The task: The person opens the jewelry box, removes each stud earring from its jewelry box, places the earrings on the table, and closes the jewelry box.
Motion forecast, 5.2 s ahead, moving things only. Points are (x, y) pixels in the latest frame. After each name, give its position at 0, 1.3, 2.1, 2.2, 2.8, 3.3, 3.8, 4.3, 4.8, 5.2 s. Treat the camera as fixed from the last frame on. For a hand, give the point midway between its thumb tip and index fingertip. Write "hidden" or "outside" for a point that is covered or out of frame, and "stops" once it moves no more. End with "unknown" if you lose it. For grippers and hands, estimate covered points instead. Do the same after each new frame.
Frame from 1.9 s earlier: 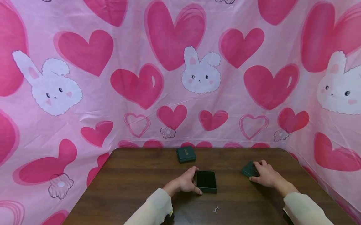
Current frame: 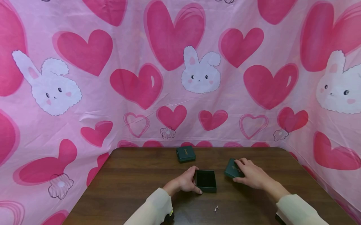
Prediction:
dark green jewelry box lid: (234, 169) (223, 174) (220, 178) (219, 178) (217, 178) (214, 178) (212, 178) (209, 178) (205, 177) (205, 177)
dark green jewelry box base: (206, 181) (206, 181) (206, 181) (206, 181) (206, 181) (206, 181) (206, 181) (206, 181) (204, 189) (204, 189)
right hand: (235, 173) (223, 179) (219, 182) (219, 183) (216, 183) (213, 182) (212, 182) (208, 182) (204, 182) (203, 182)

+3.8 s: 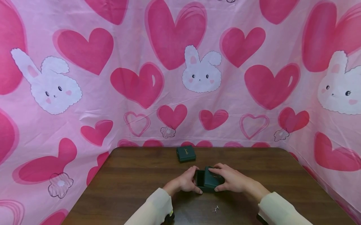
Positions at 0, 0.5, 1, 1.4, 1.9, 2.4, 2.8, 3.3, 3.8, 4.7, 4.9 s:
dark green jewelry box lid: (213, 178) (209, 177) (206, 177) (205, 177) (205, 177) (205, 179) (205, 179) (205, 178) (206, 178) stops
dark green jewelry box base: (202, 181) (202, 181) (204, 189) (204, 189) (204, 189) (204, 189) (204, 190) (205, 189) (206, 188) stops
right hand: (212, 182) (208, 181) (204, 181) (203, 182) (203, 183) (203, 185) (203, 184) (203, 183) (205, 183) (207, 182) (208, 181)

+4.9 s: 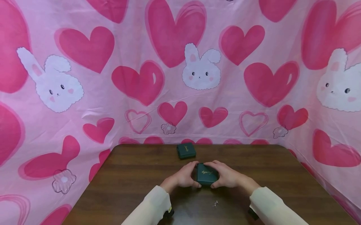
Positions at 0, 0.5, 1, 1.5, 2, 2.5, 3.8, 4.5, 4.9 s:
dark green jewelry box lid: (207, 173) (209, 169) (215, 163) (226, 160) (242, 161) (252, 163) (251, 165) (247, 165) (253, 165)
dark green jewelry box base: (206, 183) (208, 179) (213, 172) (224, 169) (239, 169) (249, 171) (248, 171) (245, 170) (251, 172)
dark green jewelry box lid: (186, 150) (186, 150) (186, 150) (186, 150) (186, 150) (187, 150) (188, 151) (193, 152) (195, 153)
dark green jewelry box base: (187, 157) (187, 157) (187, 157) (187, 157) (187, 157) (189, 156) (190, 157) (195, 159) (197, 160)
left hand: (201, 176) (202, 175) (197, 173) (190, 161) (184, 152) (183, 151) (184, 154) (189, 155) (192, 156)
right hand: (207, 177) (209, 175) (216, 170) (227, 166) (242, 166) (253, 168) (256, 170) (254, 172) (248, 174)

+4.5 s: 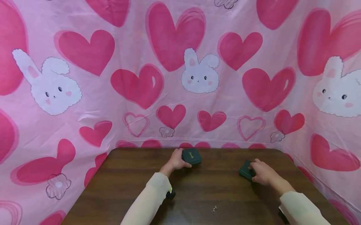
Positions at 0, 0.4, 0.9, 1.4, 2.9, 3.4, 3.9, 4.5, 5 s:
dark green jewelry box lid: (247, 170) (256, 172) stops
dark green jewelry box base: (245, 176) (254, 179) stops
dark green jewelry box lid: (191, 156) (193, 156) (195, 161) (200, 166) (203, 178) stops
dark green jewelry box base: (193, 163) (195, 164) (197, 169) (202, 175) (203, 187) (200, 188) stops
left hand: (188, 159) (190, 160) (191, 164) (196, 169) (199, 181) (198, 182) stops
right hand: (253, 177) (247, 178) (235, 177) (219, 174) (204, 183) (199, 183) stops

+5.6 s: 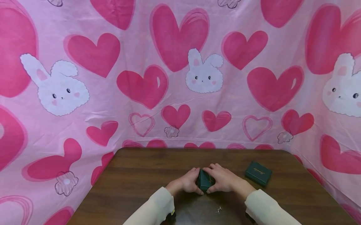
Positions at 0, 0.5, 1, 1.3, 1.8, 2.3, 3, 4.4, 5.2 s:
dark green jewelry box lid: (206, 178) (206, 179) (207, 181) (207, 182) (207, 183) (207, 182) (212, 181) (214, 181) (224, 182)
right hand: (204, 183) (205, 183) (207, 182) (207, 183) (207, 183) (208, 183) (213, 183) (218, 184) (226, 184)

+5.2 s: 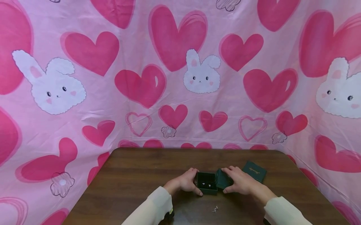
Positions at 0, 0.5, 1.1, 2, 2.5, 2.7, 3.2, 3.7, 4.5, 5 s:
dark green jewelry box lid: (223, 179) (228, 178) (229, 176) (225, 175) (236, 172) stops
right hand: (223, 183) (228, 183) (231, 183) (228, 186) (220, 185) (217, 185) (210, 186) stops

